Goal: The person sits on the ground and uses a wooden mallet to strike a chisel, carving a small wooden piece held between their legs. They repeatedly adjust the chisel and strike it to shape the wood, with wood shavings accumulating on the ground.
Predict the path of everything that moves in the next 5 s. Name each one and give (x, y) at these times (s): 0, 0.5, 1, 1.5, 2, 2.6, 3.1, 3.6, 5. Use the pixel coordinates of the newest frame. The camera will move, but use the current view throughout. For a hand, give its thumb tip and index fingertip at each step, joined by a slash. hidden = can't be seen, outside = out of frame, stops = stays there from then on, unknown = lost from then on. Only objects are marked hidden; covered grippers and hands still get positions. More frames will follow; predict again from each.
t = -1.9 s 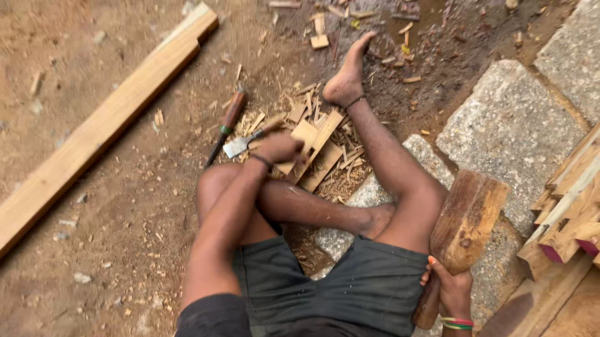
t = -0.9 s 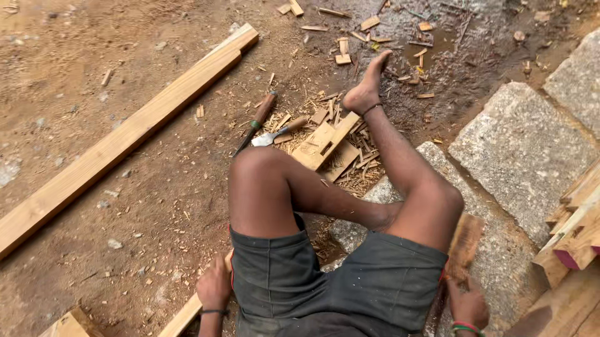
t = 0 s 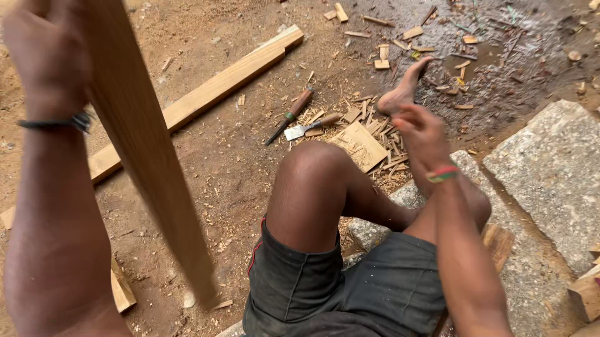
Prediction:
wooden beam with mortise slot: (141, 140) (146, 154) (145, 214) (212, 260) (227, 232) (205, 260) (201, 257) (230, 235) (220, 257)
narrow chisel with dark wooden handle: (290, 115) (290, 115) (290, 115) (290, 115) (290, 115) (290, 115) (290, 115) (290, 115) (303, 103)
left hand: (102, 17)/(85, 40) (21, 4)/(47, 35) outside/(45, 198) (155, 305)/(175, 277) (228, 237)/(205, 217) (231, 242)/(232, 228) (236, 231)/(232, 226) (237, 233)/(232, 227) (305, 122)/(295, 109)
right hand: (395, 122)/(400, 107) (299, 151)/(293, 125) (332, 162)/(333, 160) (348, 153)/(344, 151) (340, 146)/(335, 145) (353, 160)/(345, 152) (351, 140)/(346, 137) (358, 146)/(366, 123) (433, 161)/(436, 153)

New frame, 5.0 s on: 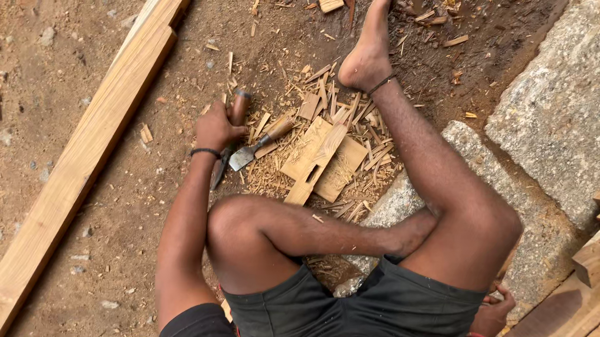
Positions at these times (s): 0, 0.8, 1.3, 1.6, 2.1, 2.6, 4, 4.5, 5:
wooden mallet: (504, 270) (530, 268) (564, 283) (476, 258) (454, 237) (502, 245) outside (377, 217) outside
narrow chisel with dark wooden handle: (232, 131) (216, 132) (282, 167) (282, 185) (294, 172) (283, 179) (322, 191) (320, 210) (277, 196)
left hand: (245, 132)/(227, 117) (224, 113)/(200, 76) (315, 155)/(295, 139) (310, 182)/(302, 155) (310, 170)/(298, 152) (312, 186)/(304, 170) (345, 200)/(343, 181) (346, 214)/(336, 181) (309, 193)/(299, 187)
right hand: (418, 140)/(421, 128) (462, 262)/(467, 260) (476, 315)/(482, 317) (458, 317)/(477, 310) (349, 51)/(391, 7) (466, 256)/(493, 237) (376, 18)/(372, 28) (418, 255)/(440, 230) (544, 252)/(575, 259)

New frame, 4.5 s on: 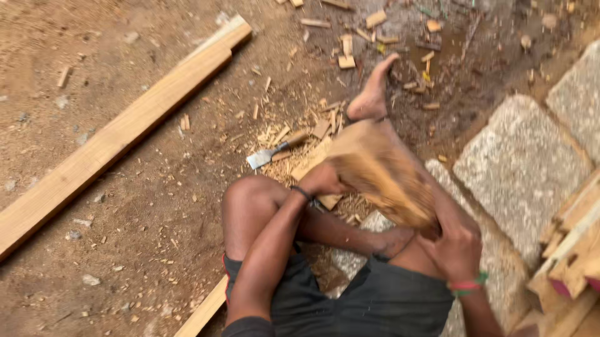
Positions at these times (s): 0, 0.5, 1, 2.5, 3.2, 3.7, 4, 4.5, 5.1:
wooden mallet: (389, 183) (553, 252) (498, 204) (421, 166) (537, 170) (519, 205) (412, 148) (581, 224) (474, 142)
narrow chisel with dark wooden handle: (343, 176) (314, 155) (333, 157) (355, 166) (352, 156) (360, 151) (361, 157) (355, 160) (350, 164)
left hand: (359, 188)/(356, 159) (335, 163)/(326, 159) (352, 167)/(342, 163) (364, 184)/(358, 174) (368, 168)/(362, 161) (374, 164)/(371, 154) (374, 172)/(371, 159) (368, 174)/(362, 165) (361, 178)/(358, 169)
right hand: (412, 223)/(432, 202) (501, 230)/(521, 234) (451, 202)/(467, 198) (420, 217)/(451, 196) (476, 187)/(496, 187) (535, 187)/(542, 187) (429, 197)/(465, 155) (570, 214)/(597, 201) (446, 197)/(491, 173)

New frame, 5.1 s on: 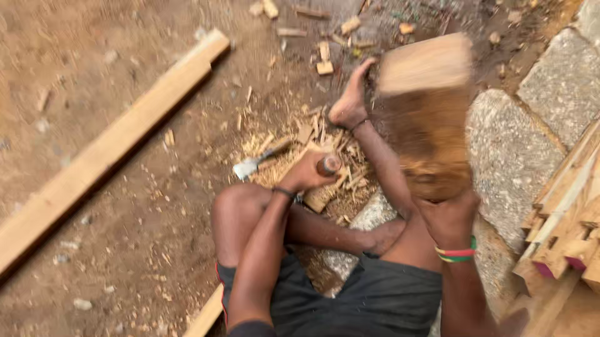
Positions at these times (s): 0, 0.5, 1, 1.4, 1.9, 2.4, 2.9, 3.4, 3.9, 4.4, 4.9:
wooden mallet: (429, 131) (524, 179) (467, 143) (521, 183) (432, 148) (521, 166) (455, 119) (349, 180) (456, 210) (470, 203) (450, 180)
narrow chisel with dark wooden handle: (326, 167) (324, 169) (318, 166) (322, 162) (319, 162) (315, 161) (309, 176) (303, 191) (297, 206) (306, 151) (288, 154)
left hand: (338, 179)/(335, 171) (336, 181)/(328, 175) (333, 178)/(324, 173) (333, 176)/(325, 170) (331, 174)/(322, 169) (328, 174)/(320, 169) (329, 178)/(321, 172) (318, 186)/(312, 182) (313, 191)/(308, 188) (326, 153)/(314, 134) (310, 160)/(298, 151)
right hand: (413, 184)/(448, 157) (560, 156)/(558, 155) (410, 189)/(448, 176) (478, 171)/(524, 150) (409, 199)/(428, 179) (352, 140)/(376, 108) (414, 182)/(436, 169) (387, 218)/(399, 171) (423, 251)/(430, 246) (433, 239)/(440, 234) (333, 92)/(338, 83)

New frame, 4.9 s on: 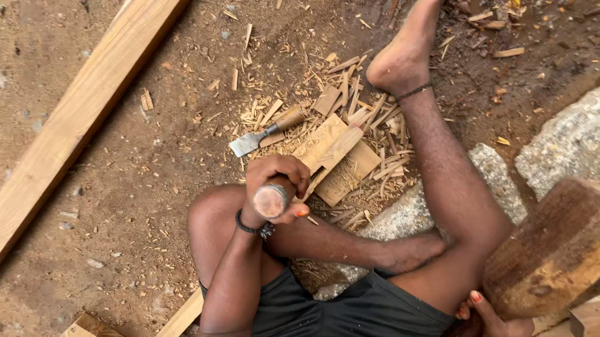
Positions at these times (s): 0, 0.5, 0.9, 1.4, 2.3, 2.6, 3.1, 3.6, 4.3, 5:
wooden mallet: (546, 257) (538, 255) (530, 253) (549, 274) (429, 238) (368, 240) (413, 229) (512, 308) (515, 307) (524, 310)
narrow chisel with dark wooden handle: (278, 192) (268, 176) (270, 170) (278, 182) (331, 204) (331, 204) (332, 205) (291, 226) (314, 209) (317, 180)
left hand: (310, 208)/(297, 182) (293, 187)/(285, 164) (289, 192)/(286, 166) (311, 194)/(299, 188) (351, 226)/(342, 209) (350, 221)/(350, 193) (350, 217)/(353, 192) (320, 216)/(305, 214) (331, 227)/(323, 202) (353, 193)/(336, 167)
right hand: (382, 48)/(395, 31) (393, 49)/(407, 35) (399, 70)/(411, 61) (470, 310)/(477, 308) (452, 323)/(550, 305) (412, 304)/(462, 274) (444, 302)/(498, 259) (454, 336)/(459, 336) (461, 334)/(462, 332) (467, 335)/(469, 334)

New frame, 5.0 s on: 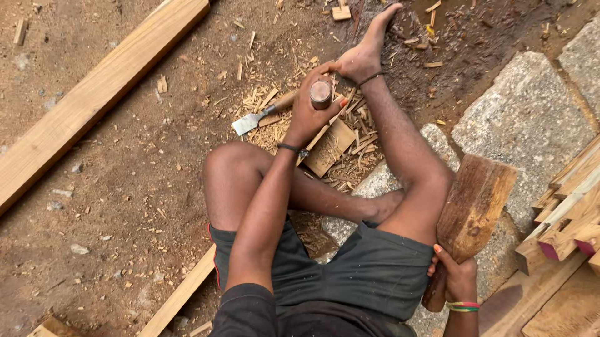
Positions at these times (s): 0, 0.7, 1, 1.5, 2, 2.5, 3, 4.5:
wooden mallet: (471, 215) (474, 212) (473, 212) (477, 210) (477, 207) (478, 206) (555, 214) (560, 187)
narrow chisel with dark wooden handle: (321, 97) (333, 112) (333, 107) (352, 110) (356, 95) (359, 89) (346, 111) (349, 116)
left hand: (346, 103)/(333, 85) (356, 117)/(345, 108) (356, 114)/(344, 104) (373, 119)/(365, 102) (374, 104)/(366, 87) (375, 102)/(365, 84) (366, 119)/(360, 106) (361, 136)/(362, 118)
right hand: (437, 248)/(438, 250) (438, 244)/(440, 245) (438, 245)/(440, 247) (441, 244)/(442, 245) (441, 243)/(443, 244) (441, 242)/(444, 241) (498, 211)/(539, 209) (447, 175)/(492, 154)

